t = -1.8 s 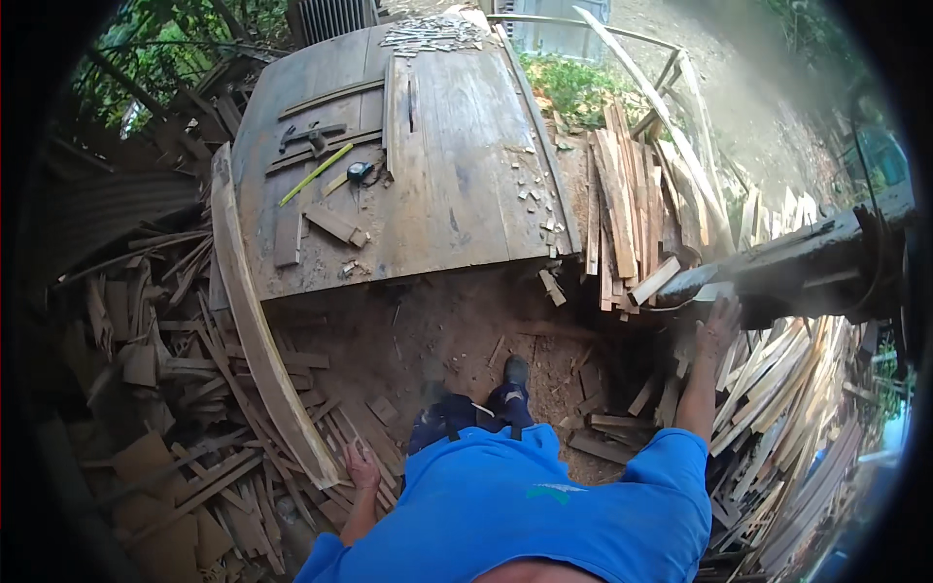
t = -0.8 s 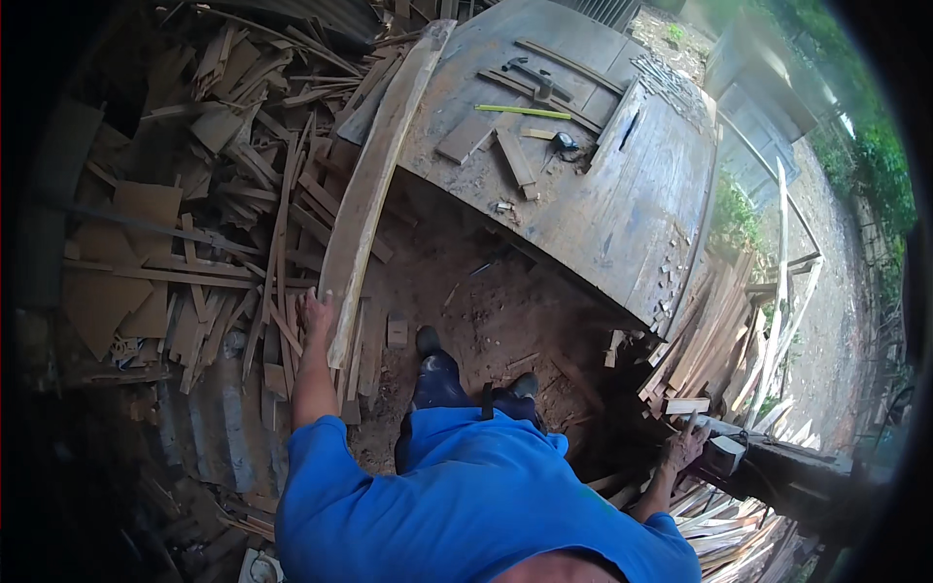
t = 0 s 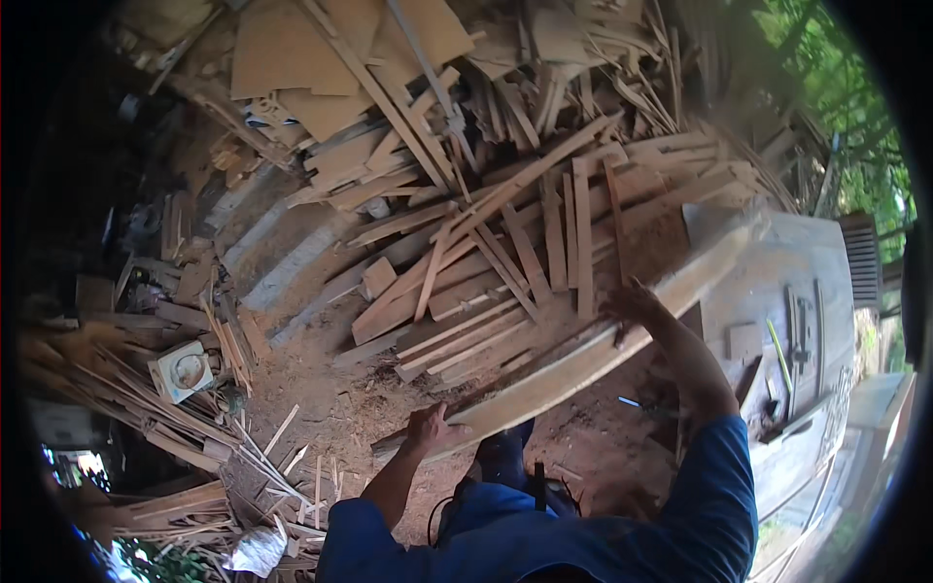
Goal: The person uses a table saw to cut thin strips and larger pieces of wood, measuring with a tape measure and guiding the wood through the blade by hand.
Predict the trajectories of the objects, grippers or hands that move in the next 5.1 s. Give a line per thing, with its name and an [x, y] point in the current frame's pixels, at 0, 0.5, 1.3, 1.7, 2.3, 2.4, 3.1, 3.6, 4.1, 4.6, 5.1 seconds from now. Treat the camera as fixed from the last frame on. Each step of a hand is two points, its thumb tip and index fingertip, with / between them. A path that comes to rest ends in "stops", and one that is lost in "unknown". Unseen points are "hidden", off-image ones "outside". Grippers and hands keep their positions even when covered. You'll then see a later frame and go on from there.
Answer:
long rough-edged wooden plank: [576, 364] [495, 367] [625, 434] [604, 538] [633, 524] [646, 516] [666, 504] [664, 500] [672, 504] [679, 501] [682, 500]
left hand: [477, 425]/[453, 398] [370, 374]/[339, 353] [594, 466]/[592, 456] [594, 533]/[584, 527] [652, 505]/[634, 499] [659, 503]/[645, 490] [668, 496]/[689, 464] unknown
right hand: [627, 330]/[614, 305] [570, 375]/[596, 338] [557, 561]/[574, 542] [381, 574]/[377, 562] [408, 543]/[404, 536] [423, 543]/[418, 536] [447, 529]/[441, 522] [454, 532]/[449, 526] [456, 532]/[452, 526] [463, 533]/[458, 528] [465, 532]/[461, 526]

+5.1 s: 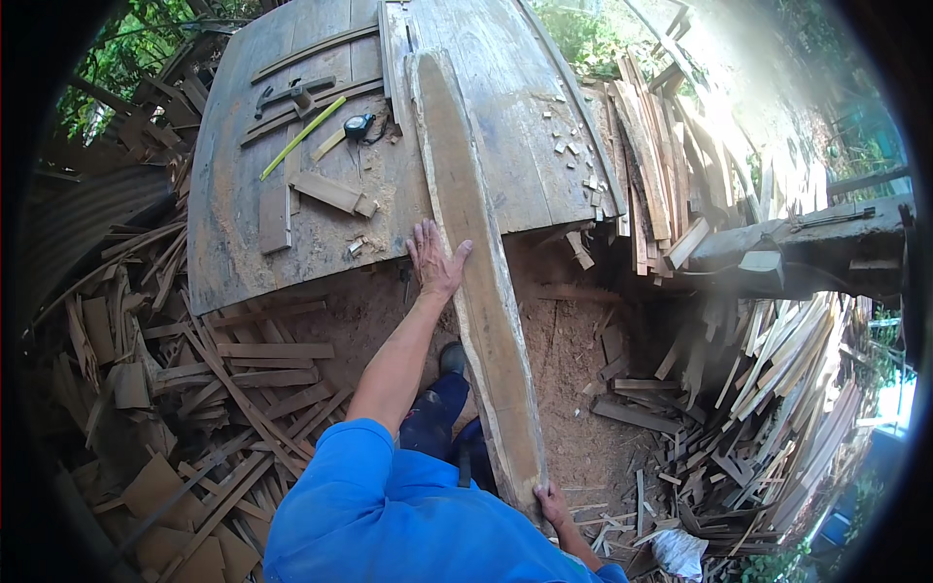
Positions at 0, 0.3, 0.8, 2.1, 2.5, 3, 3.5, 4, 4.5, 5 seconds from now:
long rough-edged wooden plank: [472, 252] [470, 246] [468, 239] [469, 227] [465, 220] [466, 215] [464, 209] [464, 203] [462, 195] [460, 188]
right hand: [535, 487]/[537, 482] [535, 486]/[536, 481] [535, 482]/[536, 476] [529, 471]/[530, 466] [531, 466]/[532, 461] [530, 459]/[531, 456] [529, 452]/[531, 448] [531, 444]/[532, 440] [533, 437]/[533, 435] [529, 429]/[531, 427]

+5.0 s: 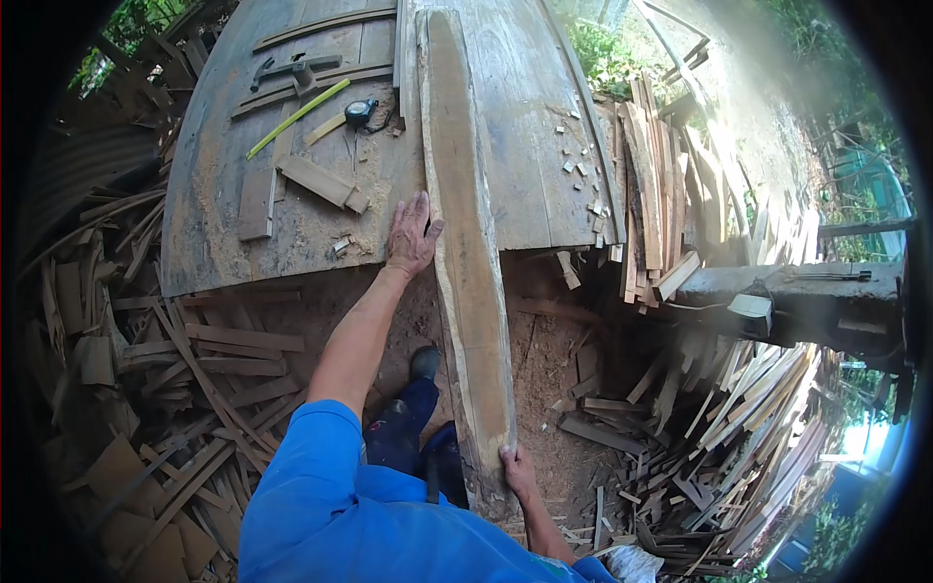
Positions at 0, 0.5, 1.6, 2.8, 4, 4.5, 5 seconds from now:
long rough-edged wooden plank: [461, 195] [461, 184] [459, 172] [458, 157] [455, 140] [451, 135] [452, 127]
right hand: [503, 449]/[504, 446] [503, 439]/[501, 436] [501, 417]/[500, 419] [499, 393]/[497, 397] [496, 368]/[495, 372] [494, 358]/[491, 362] [493, 346]/[494, 354]

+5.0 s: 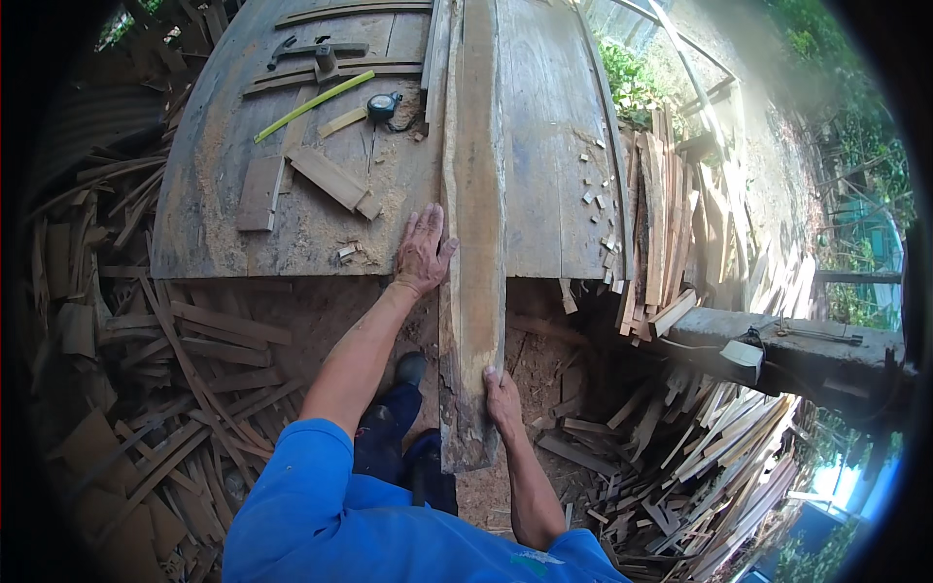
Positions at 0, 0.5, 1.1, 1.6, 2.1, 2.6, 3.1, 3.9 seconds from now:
long rough-edged wooden plank: [475, 140] [475, 128] [475, 117] [472, 110] [470, 103] [470, 99] [469, 93] [469, 87]
right hand: [489, 369]/[488, 375] [492, 356]/[492, 364] [494, 340]/[493, 350] [497, 326]/[495, 341] [498, 315]/[496, 332] [498, 303]/[497, 320] [497, 291]/[495, 311] [496, 272]/[492, 297]

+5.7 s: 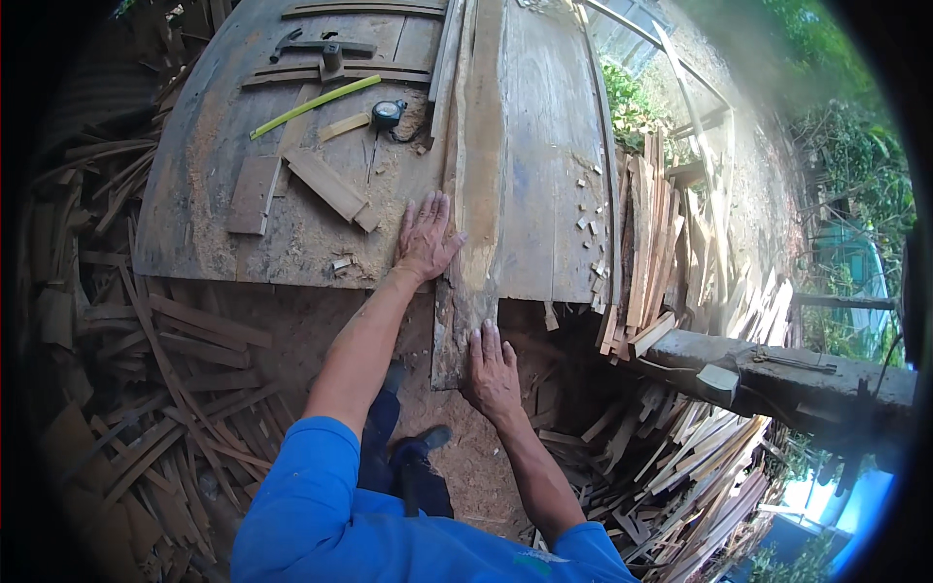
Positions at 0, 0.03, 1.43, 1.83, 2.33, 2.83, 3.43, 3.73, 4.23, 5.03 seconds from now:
long rough-edged wooden plank: [481, 90] [482, 91] [479, 80] [481, 76] [478, 71] [481, 69] stops
right hand: [473, 369]/[479, 333] [474, 367]/[479, 332] [473, 327]/[479, 292] [472, 318]/[478, 281] [475, 312]/[479, 270] [468, 319]/[481, 256] [473, 313]/[486, 261] [473, 306]/[486, 258] [471, 295]/[484, 249] [470, 278]/[483, 233]

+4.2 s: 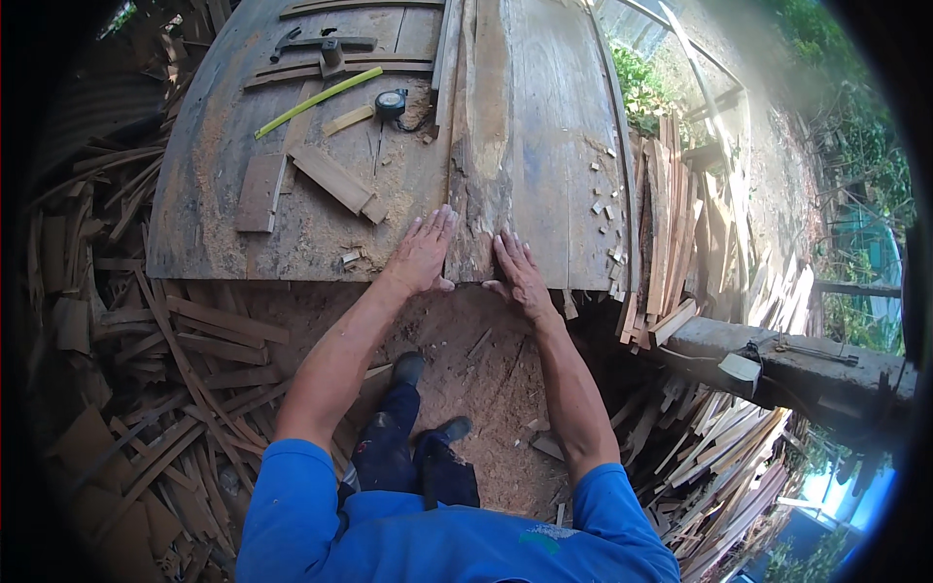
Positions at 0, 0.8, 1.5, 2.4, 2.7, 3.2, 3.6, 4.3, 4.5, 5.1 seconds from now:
long rough-edged wooden plank: [488, 52] [490, 56] [493, 41] [491, 37] [491, 36] [493, 31] stops
left hand: [448, 285]/[449, 215] [446, 270]/[449, 199] [446, 257]/[447, 207] [443, 245]/[446, 199] [444, 240]/[448, 191] [445, 228]/[449, 182] [445, 218]/[449, 174] [446, 205]/[450, 162] [445, 201]/[447, 159] [447, 188]/[449, 151]
right hand: [485, 285]/[497, 237] [483, 268]/[495, 221] [487, 226]/[500, 196] [488, 203]/[502, 179] unknown

